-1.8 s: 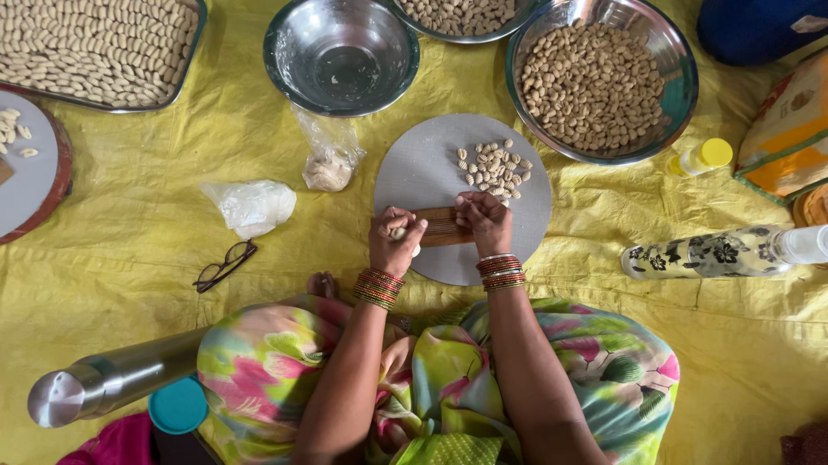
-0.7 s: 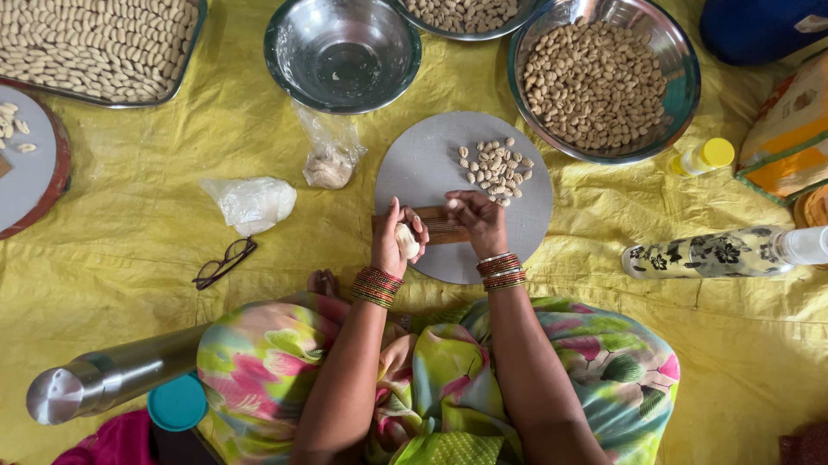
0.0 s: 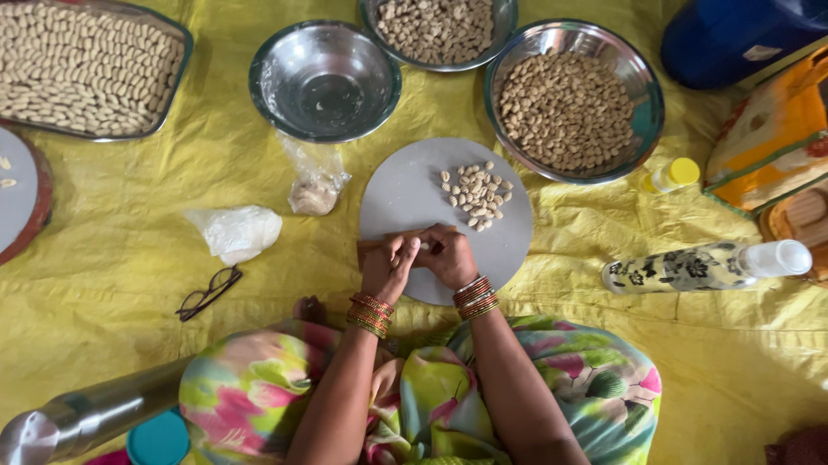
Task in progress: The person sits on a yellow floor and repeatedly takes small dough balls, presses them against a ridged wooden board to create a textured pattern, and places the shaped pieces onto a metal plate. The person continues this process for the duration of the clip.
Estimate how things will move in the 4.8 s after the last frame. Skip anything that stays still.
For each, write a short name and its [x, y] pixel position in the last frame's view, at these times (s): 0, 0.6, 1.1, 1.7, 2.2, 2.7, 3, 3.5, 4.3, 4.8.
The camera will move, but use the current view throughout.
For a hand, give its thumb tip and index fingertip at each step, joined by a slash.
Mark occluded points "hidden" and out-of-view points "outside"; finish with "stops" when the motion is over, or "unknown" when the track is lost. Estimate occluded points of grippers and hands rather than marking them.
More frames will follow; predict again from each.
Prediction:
large dough lump: [397, 261] [382, 249] [377, 249] [371, 250] [373, 251] hidden hidden hidden [399, 265] [383, 269]
small dough piece: [424, 245] hidden hidden hidden [430, 231] [432, 231] [433, 231] [418, 244] [427, 235] [432, 229]
left hand: [416, 239]/[411, 250] [382, 217]/[387, 227] [404, 233]/[416, 241] [388, 237]/[389, 229] [396, 236]/[385, 250] [359, 237]/[336, 219] [409, 236]/[411, 239] [410, 236]/[417, 237] [403, 243]/[403, 250] [380, 242]/[382, 250]
right hand: [408, 256]/[416, 241] [392, 258]/[392, 249] [403, 258]/[411, 253] [439, 236]/[439, 224] [434, 232]/[426, 232] [451, 227]/[440, 225] [433, 229]/[437, 224] [426, 241]/[421, 233] [444, 226]/[448, 214] [435, 229]/[439, 220]

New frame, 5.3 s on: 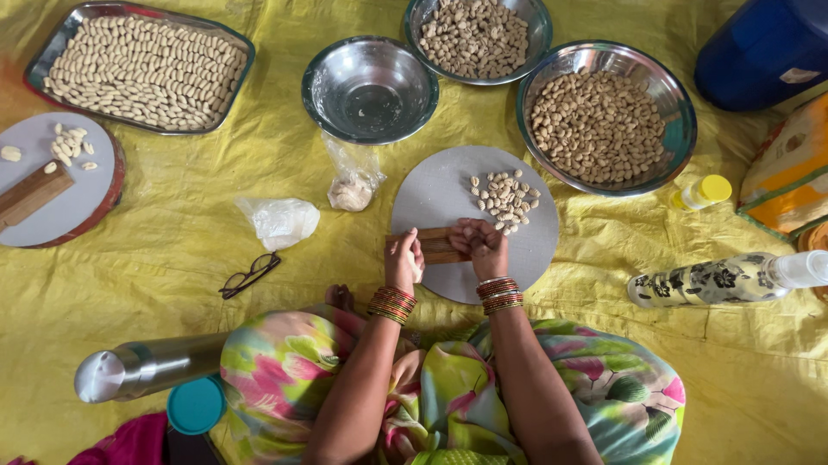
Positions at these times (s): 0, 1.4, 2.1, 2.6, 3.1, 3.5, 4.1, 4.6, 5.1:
large dough lump: [414, 265] [414, 251] [415, 250] [419, 248] [408, 242] [404, 242] [383, 247] [393, 240] [390, 239]
small dough piece: hidden [455, 225] [455, 232] [441, 238] [445, 234] [451, 229] [477, 222] [458, 231] [448, 238]
left hand: [413, 230]/[412, 250] [423, 227]/[428, 245] [426, 236]/[427, 245] [421, 228]/[431, 237] [433, 233]/[423, 235] [422, 227]/[425, 223] [402, 237]/[384, 245] [417, 228]/[406, 235] [411, 226]/[402, 234]
right hand: [468, 230]/[461, 222] [461, 223]/[455, 217] [460, 234]/[455, 225] [453, 237]/[454, 231] [456, 234]/[451, 228] [459, 229]/[452, 227] [478, 219]/[477, 219] [465, 230]/[463, 227] [451, 240]/[451, 234]

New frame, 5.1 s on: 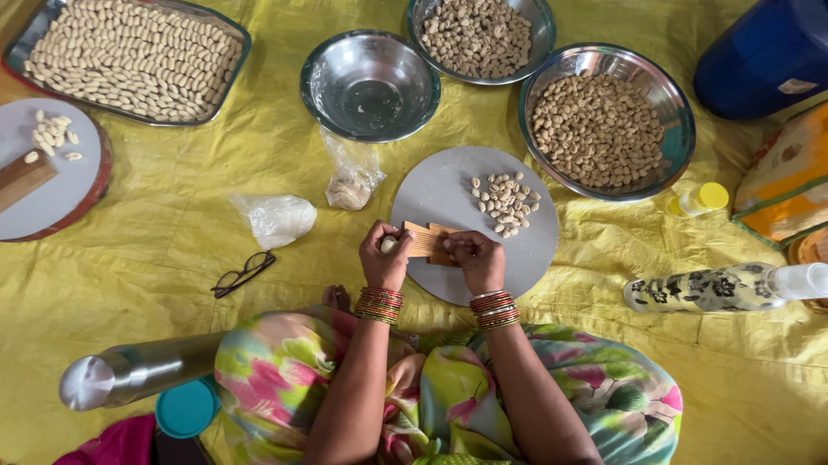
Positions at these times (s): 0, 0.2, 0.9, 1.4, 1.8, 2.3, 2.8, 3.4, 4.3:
small dough piece: [448, 243] [450, 245] [454, 245] [459, 244] [461, 244] [464, 241] [469, 240] hidden hidden
left hand: [411, 231]/[401, 239] [411, 232]/[402, 239] [408, 234]/[399, 241] [408, 234]/[399, 241] [405, 233]/[395, 240] [399, 228]/[392, 236] [389, 230]/[386, 235] stops
right hand: [450, 245]/[450, 239] [455, 247]/[454, 239] [458, 246]/[459, 241] [467, 246]/[466, 241] [470, 245]/[471, 243] [473, 243]/[469, 237] [485, 235]/[476, 236] [472, 243]/[478, 239] [494, 227]/[493, 226]

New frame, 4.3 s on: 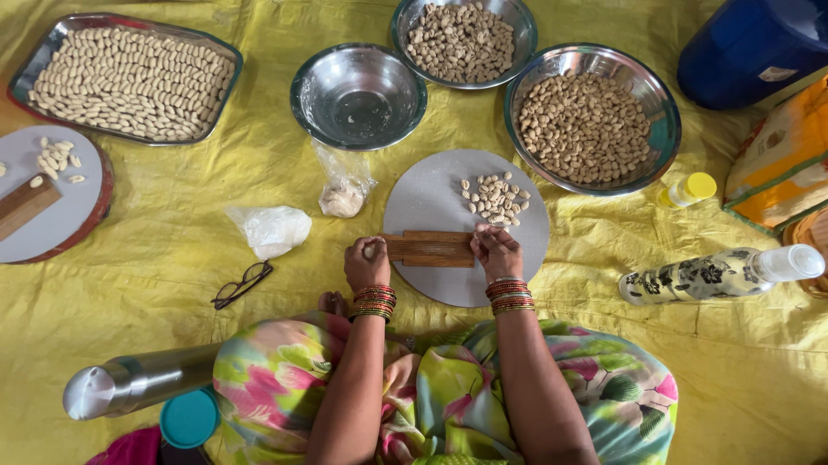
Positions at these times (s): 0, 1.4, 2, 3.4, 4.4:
large dough lump: [369, 251] [421, 269] hidden [409, 251] [417, 264]
left hand: [382, 240]/[376, 243] [428, 235]/[437, 224] [437, 248]/[435, 218] [431, 240]/[428, 248] [421, 243]/[421, 241]
right hand: [483, 229]/[482, 228] [437, 261]/[429, 251] [451, 249]/[443, 238] [439, 238]/[437, 231] [455, 232]/[449, 223]

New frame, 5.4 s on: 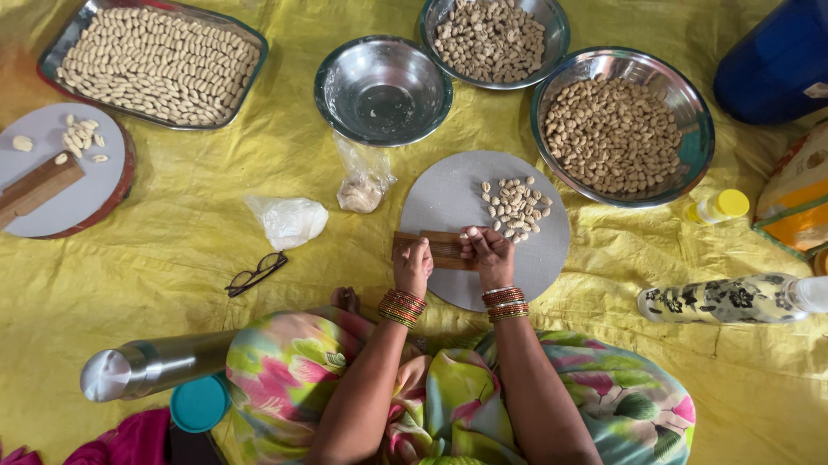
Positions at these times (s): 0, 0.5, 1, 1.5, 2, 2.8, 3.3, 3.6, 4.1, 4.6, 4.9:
large dough lump: [420, 260] [422, 249] [422, 251] [422, 252] [422, 253] [418, 257] [419, 260] [434, 240] [417, 242] [423, 243] [426, 242]
small dough piece: [472, 231] [459, 236] [450, 241] hidden hidden hidden hidden hidden hidden hidden [477, 236]
left hand: [425, 239]/[419, 263] [442, 236]/[439, 240] [440, 238]/[441, 249] [442, 233]/[445, 237] [429, 233]/[431, 242] [417, 233]/[416, 243] [418, 239]/[420, 238] [432, 239]/[428, 219] [421, 238]/[422, 230] [412, 229]/[422, 226] [435, 238]/[434, 232]
right hand: [472, 230]/[465, 233] [462, 234]/[461, 230] [451, 241]/[450, 235] [449, 241]/[443, 233] [471, 227]/[475, 217] [467, 234]/[463, 225] [460, 233]/[461, 228] [459, 233]/[460, 228] [470, 237]/[464, 228] [471, 231]/[471, 224] [478, 233]/[475, 226]

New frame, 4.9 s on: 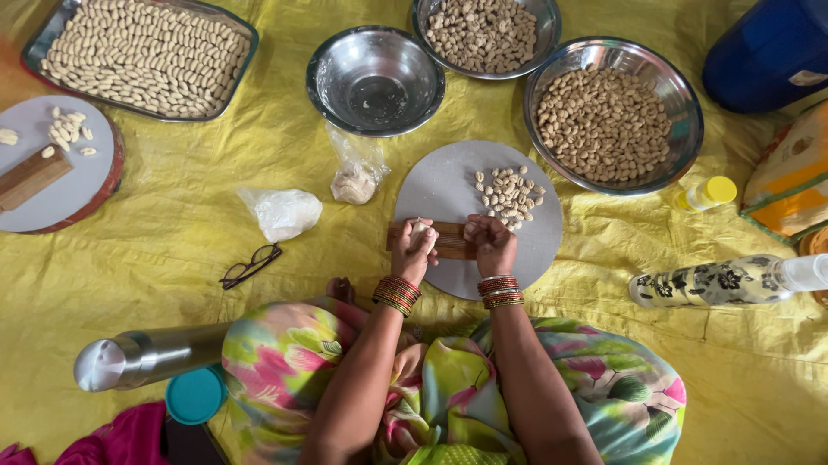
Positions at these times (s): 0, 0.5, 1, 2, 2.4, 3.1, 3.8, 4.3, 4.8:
large dough lump: [422, 235] [421, 238] [410, 248] [386, 247] [398, 244] [400, 247] stops
small dough piece: [472, 229] [483, 223] [494, 221] [472, 232] [479, 229] [457, 237] [459, 239] [466, 241] [468, 240]
left hand: [432, 230]/[430, 225] [418, 227]/[424, 231] [406, 227]/[412, 242] [394, 236]/[389, 237] [416, 227]/[412, 241] [415, 229]/[406, 247] stops
right hand: [473, 226]/[470, 218] [485, 224]/[477, 223] [493, 220]/[484, 222] [476, 230]/[475, 221] [479, 225]/[475, 223] [458, 237]/[458, 233] [462, 239]/[463, 235] [472, 240]/[470, 237] [477, 241]/[476, 239]

